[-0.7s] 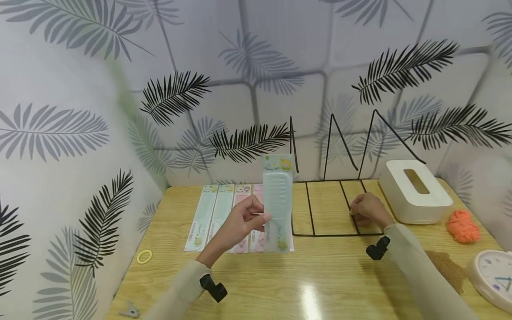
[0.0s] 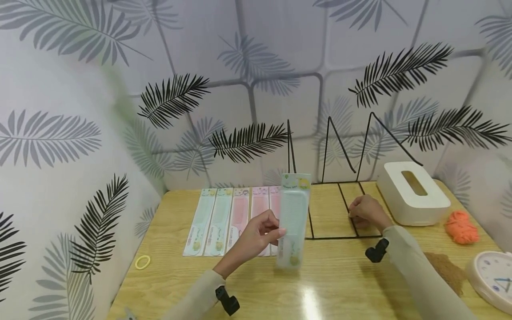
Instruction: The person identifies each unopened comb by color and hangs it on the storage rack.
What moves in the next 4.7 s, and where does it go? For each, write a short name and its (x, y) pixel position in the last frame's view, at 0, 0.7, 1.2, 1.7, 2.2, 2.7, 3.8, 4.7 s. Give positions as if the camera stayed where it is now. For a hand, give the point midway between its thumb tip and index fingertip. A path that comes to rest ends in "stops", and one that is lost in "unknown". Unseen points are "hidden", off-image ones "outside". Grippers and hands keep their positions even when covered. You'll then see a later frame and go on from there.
green comb in clear packaging: (293, 220) (286, 207) (285, 186) (283, 165) (285, 159) (284, 155) (280, 152) (280, 152)
left hand: (281, 225) (280, 216) (280, 192) (278, 171) (281, 166) (280, 166) (221, 187) (202, 209)

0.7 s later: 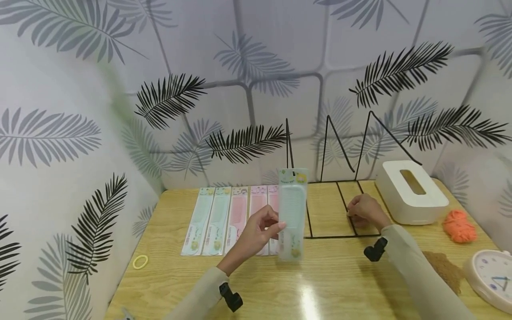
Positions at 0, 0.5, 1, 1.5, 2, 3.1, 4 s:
green comb in clear packaging: (292, 215) (289, 192) (287, 170) (290, 164) (288, 160) stops
left hand: (281, 220) (280, 195) (277, 172) (280, 167) (279, 167) (219, 190) (199, 213)

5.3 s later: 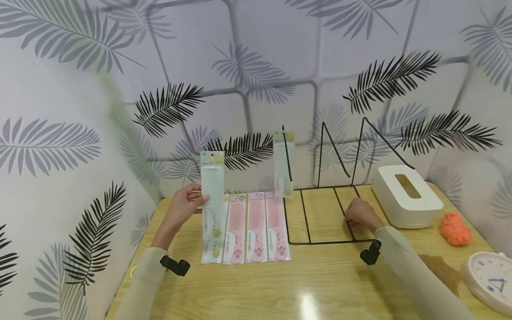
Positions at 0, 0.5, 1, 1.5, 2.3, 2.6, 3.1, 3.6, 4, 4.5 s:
green comb in clear packaging: (213, 196) (236, 196) (258, 204) (275, 211) (288, 225) (292, 225) (290, 218) (285, 200) (283, 183) (284, 174)
left hand: (211, 190) (234, 193) (252, 197) (268, 204) (279, 216) (283, 215) (281, 209) (278, 190) (276, 174) (277, 169)

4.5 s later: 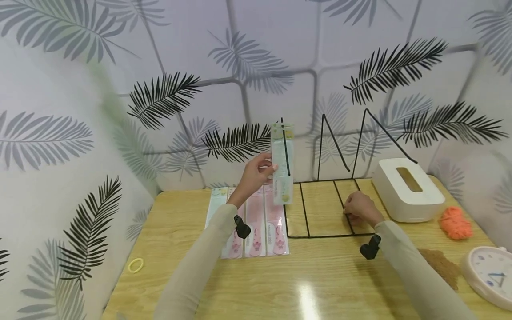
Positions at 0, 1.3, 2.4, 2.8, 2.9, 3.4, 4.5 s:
green comb in clear packaging: (215, 205) (215, 205) (215, 205) (215, 205) (215, 205) (205, 227) (204, 195)
left hand: (276, 162) (245, 182) (205, 206) (209, 209) (211, 211) (215, 215) (212, 186)

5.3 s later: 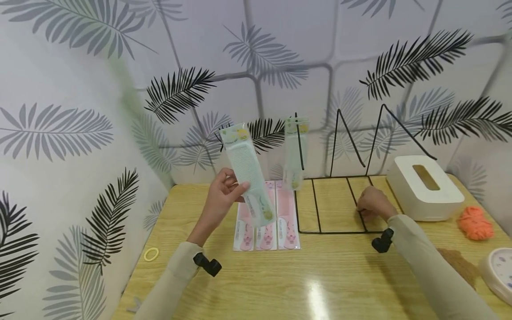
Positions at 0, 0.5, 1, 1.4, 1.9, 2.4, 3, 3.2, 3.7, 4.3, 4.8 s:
green comb in clear packaging: (249, 175) (270, 189) (285, 198) (293, 206) (300, 212) (299, 204) (296, 180) (295, 175) (297, 165) stops
left hand: (247, 180) (264, 187) (276, 199) (283, 203) (288, 207) (289, 196) (287, 176) (286, 171) (289, 163) (279, 174) (253, 184)

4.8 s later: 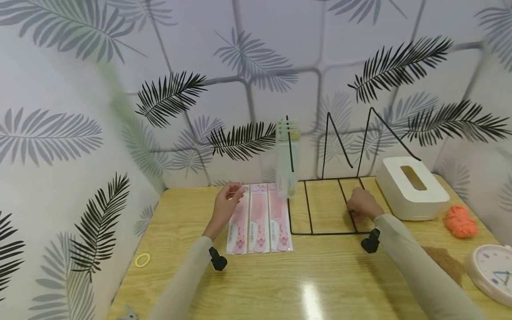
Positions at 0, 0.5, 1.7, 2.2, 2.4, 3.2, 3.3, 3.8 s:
pink comb in clear packaging: (239, 218) (239, 218) (234, 216) (229, 205) (232, 194) (263, 178) (273, 180) (315, 203)
left hand: (246, 186) (237, 202) (235, 211) (230, 197) (231, 188) (254, 185) (262, 189) (299, 206)

